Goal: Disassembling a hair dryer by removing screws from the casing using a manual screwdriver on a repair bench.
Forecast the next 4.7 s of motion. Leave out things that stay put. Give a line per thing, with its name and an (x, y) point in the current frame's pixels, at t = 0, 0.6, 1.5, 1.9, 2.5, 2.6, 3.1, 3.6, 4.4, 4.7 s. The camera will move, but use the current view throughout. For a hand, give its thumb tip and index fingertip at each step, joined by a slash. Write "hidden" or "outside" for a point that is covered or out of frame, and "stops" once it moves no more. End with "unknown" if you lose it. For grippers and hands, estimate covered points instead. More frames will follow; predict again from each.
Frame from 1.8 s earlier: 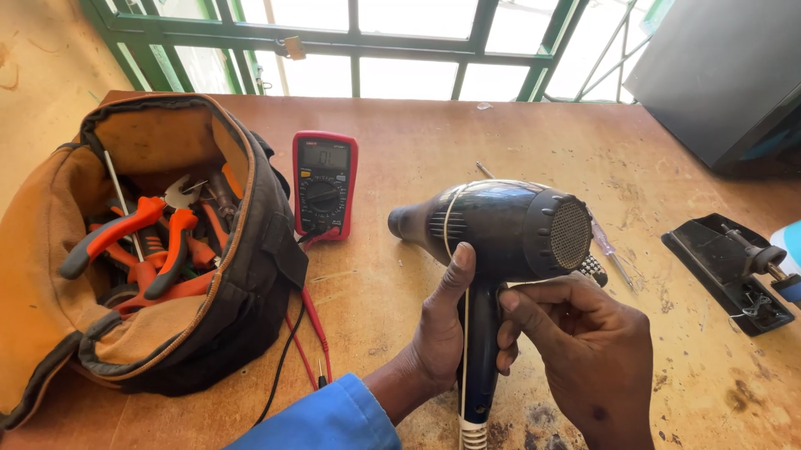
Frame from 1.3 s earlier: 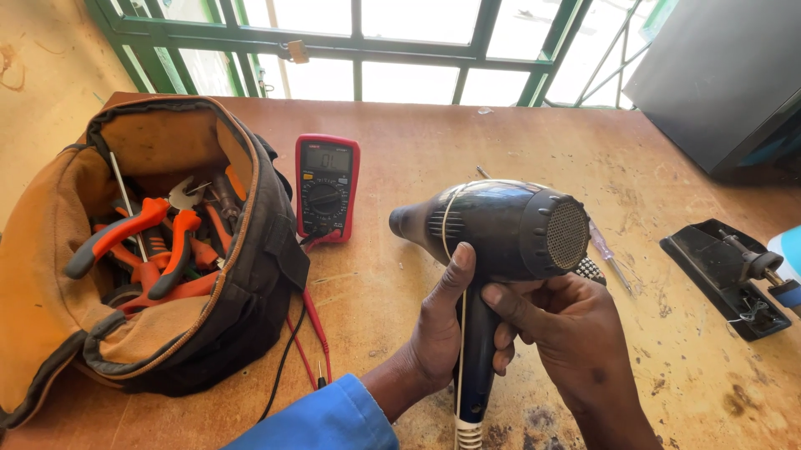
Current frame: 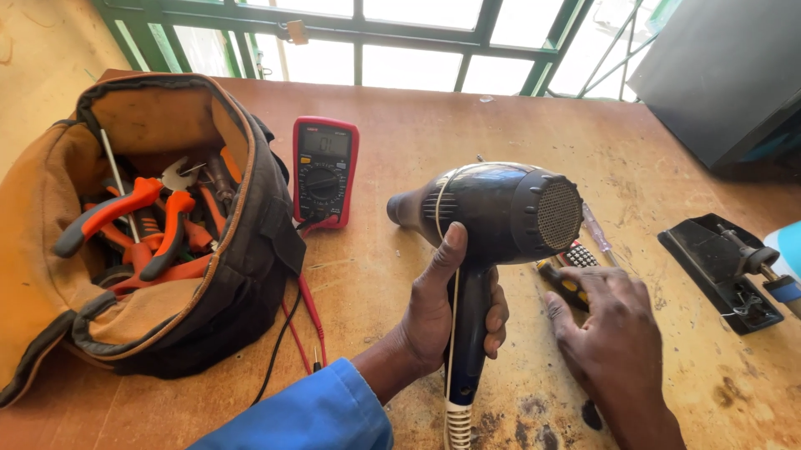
black and yellow screwdriver: (559, 280) (624, 292) (599, 309) (590, 296) (594, 290) (598, 295) (602, 296) (600, 298) (597, 306) (594, 307)
left hand: (454, 226)/(492, 295) (456, 225)/(492, 295) (462, 227)/(523, 287) (467, 227)/(521, 277) (477, 232)/(525, 274) (477, 234)/(522, 289) (506, 306)/(490, 316) stops
right hand: (552, 302)/(562, 273) (643, 298)/(656, 284) (604, 317)/(645, 306) (591, 296)/(619, 261) (646, 292)/(659, 260) (634, 277)/(636, 291) (659, 332)/(651, 274) (656, 291)/(648, 276) (655, 286)/(631, 297) (658, 287)/(626, 299)

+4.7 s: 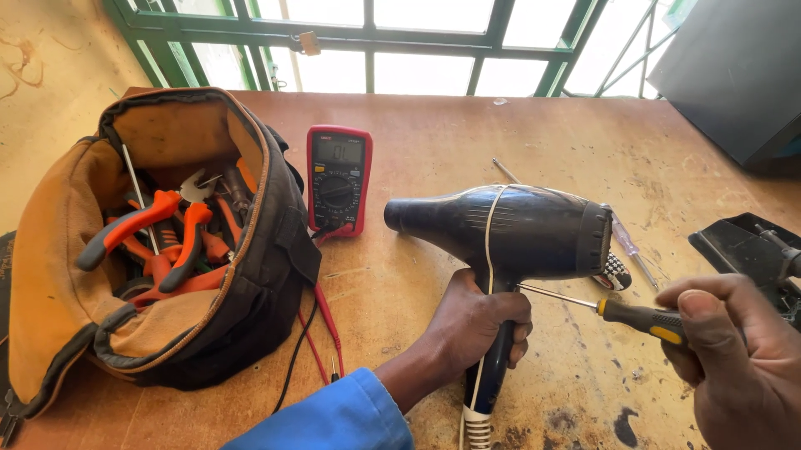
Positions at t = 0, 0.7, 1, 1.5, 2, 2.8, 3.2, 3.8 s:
black and yellow screwdriver: (623, 314) (623, 311) (626, 307) (623, 316) (625, 308) (634, 302) stops
right hand: (693, 293)/(658, 305) (700, 293)/(666, 301) (690, 317)/(696, 283) (687, 292)/(650, 310) (698, 336)/(704, 282) (701, 312)/(696, 280) (699, 308)/(704, 288) (708, 276)/(682, 291)

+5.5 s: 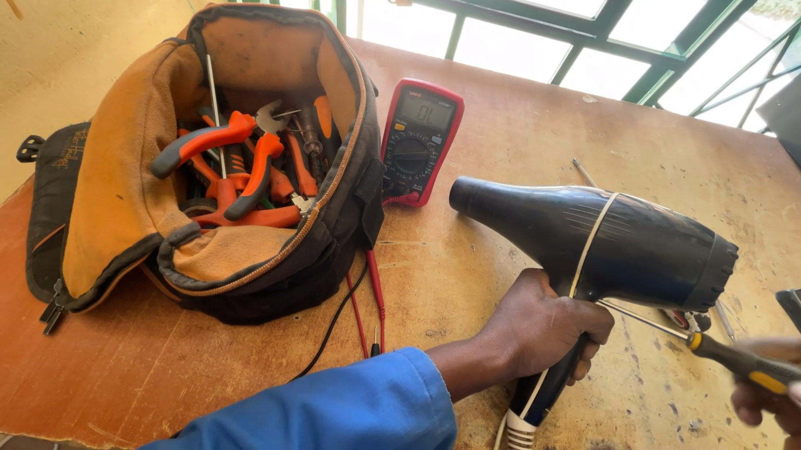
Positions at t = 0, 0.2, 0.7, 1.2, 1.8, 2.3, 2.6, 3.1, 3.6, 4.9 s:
black hair dryer: (593, 252) (595, 255) (599, 260) (587, 257) (587, 252) (588, 254) (590, 256) (588, 254) (607, 268) (607, 266)
black and yellow screwdriver: (716, 351) (719, 354) (724, 358) (717, 355) (707, 352) (713, 353) (717, 353) (707, 361) (712, 386) (693, 375)
left hand: (602, 333)/(586, 343) (602, 334)/(586, 343) (642, 365)/(605, 355) (617, 355)/(591, 354) (613, 346)/(592, 349) (612, 347)/(590, 355) (609, 347)/(588, 356) (610, 348)/(589, 357) (616, 361)/(597, 361) (617, 362)/(591, 367)
right hand: (781, 370)/(762, 346) (782, 386)/(760, 356) (798, 366)/(768, 393) unknown

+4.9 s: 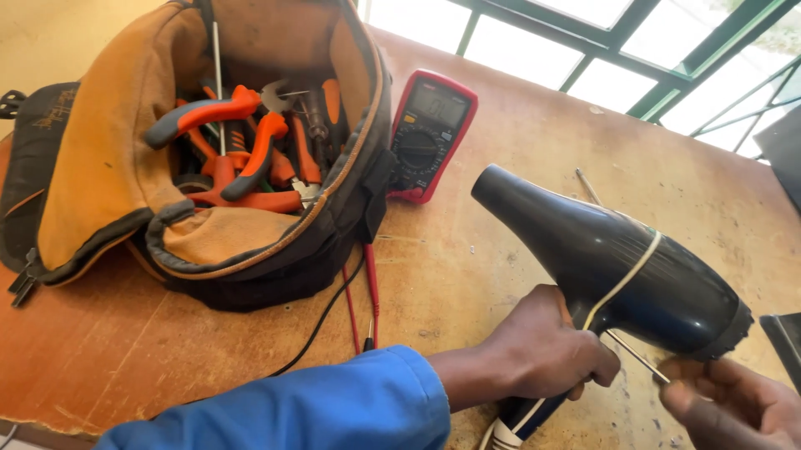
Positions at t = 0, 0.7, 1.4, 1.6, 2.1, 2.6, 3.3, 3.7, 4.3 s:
black and yellow screwdriver: (676, 390) (686, 398) (695, 388) (678, 384) (678, 381) (700, 382) (681, 379) (694, 390) (702, 391)
right hand: (658, 388)/(665, 375) (642, 391)/(679, 385) (658, 383)/(697, 370) (674, 368)/(666, 390) (673, 369)/(674, 392) (669, 374)/(697, 374) (672, 369)/(674, 390) (660, 377)/(686, 364) (661, 380)/(697, 368)

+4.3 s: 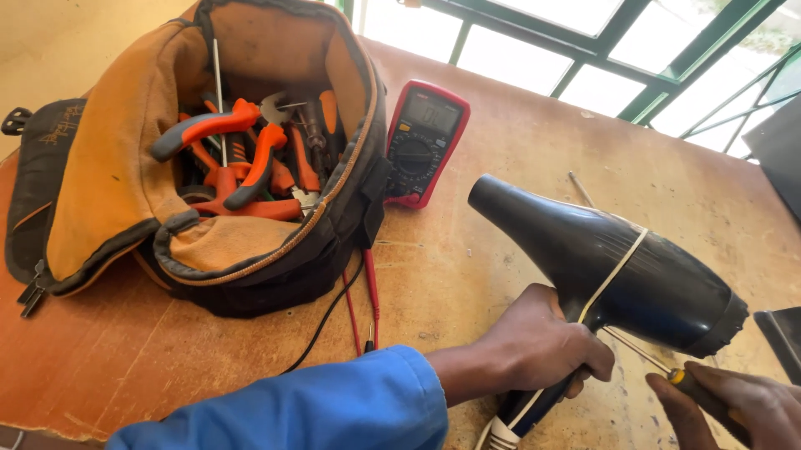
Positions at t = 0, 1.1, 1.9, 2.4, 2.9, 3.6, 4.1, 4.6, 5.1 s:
black hair dryer: (605, 274) (595, 269) (596, 273) (594, 274) (595, 277) (593, 274) (583, 269) (596, 274) (578, 265)
black and yellow screwdriver: (692, 387) (670, 386) (657, 387) (668, 382) (660, 387) (657, 387) (661, 372) (658, 387) (683, 376)
left hand: (604, 371)/(576, 375) (603, 356)/(583, 363) (605, 362)/(590, 363) (602, 362)/(586, 368) (601, 366)/(587, 371) (598, 362)/(585, 368) (596, 356)/(588, 364) (604, 368)/(591, 368) (616, 349)/(592, 351)
right hand: (652, 378)/(686, 365) (665, 359)/(656, 397) (660, 366)/(649, 393) (634, 381)/(666, 365) (636, 384)/(645, 384) (647, 351)/(648, 408) (642, 362)/(651, 361) (649, 352)/(645, 402) (674, 376)/(660, 396)

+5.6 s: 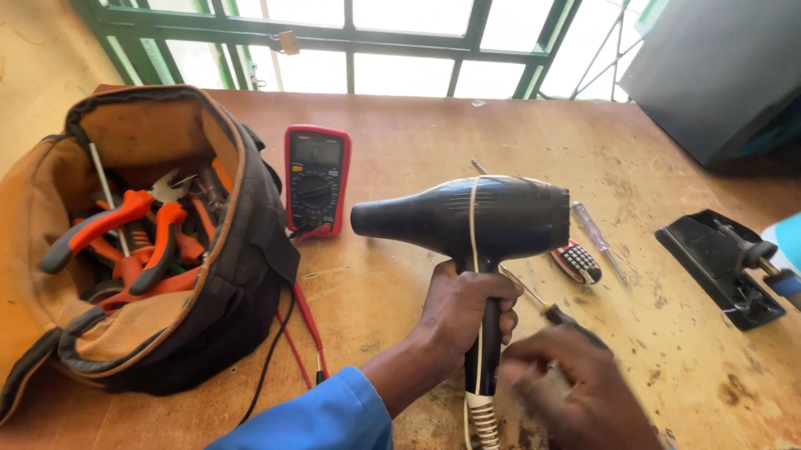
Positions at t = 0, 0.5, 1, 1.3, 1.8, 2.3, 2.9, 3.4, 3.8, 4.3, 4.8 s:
black hair dryer: (476, 230) (516, 205) (503, 222) (501, 225) (494, 225) (499, 228) (504, 228) (502, 228) (504, 229) stops
left hand: (523, 287)/(497, 300) (572, 294)/(529, 295) (539, 310)/(514, 296) (535, 314)/(512, 296) (526, 316)/(503, 300) (531, 319)/(505, 303) (537, 321)/(509, 309) (538, 321)/(509, 305) (540, 321)/(511, 307) (543, 321)/(513, 305) (546, 319)/(519, 311)
right hand: (507, 364)/(504, 363) (491, 371)/(489, 384) (742, 328)/(725, 335) (773, 315)/(765, 301) (756, 311)/(763, 308) (744, 318)/(765, 307) (758, 319)/(756, 311) (743, 316)/(752, 307) (745, 317)/(764, 306) (739, 315)/(759, 311) (749, 309)/(748, 306)

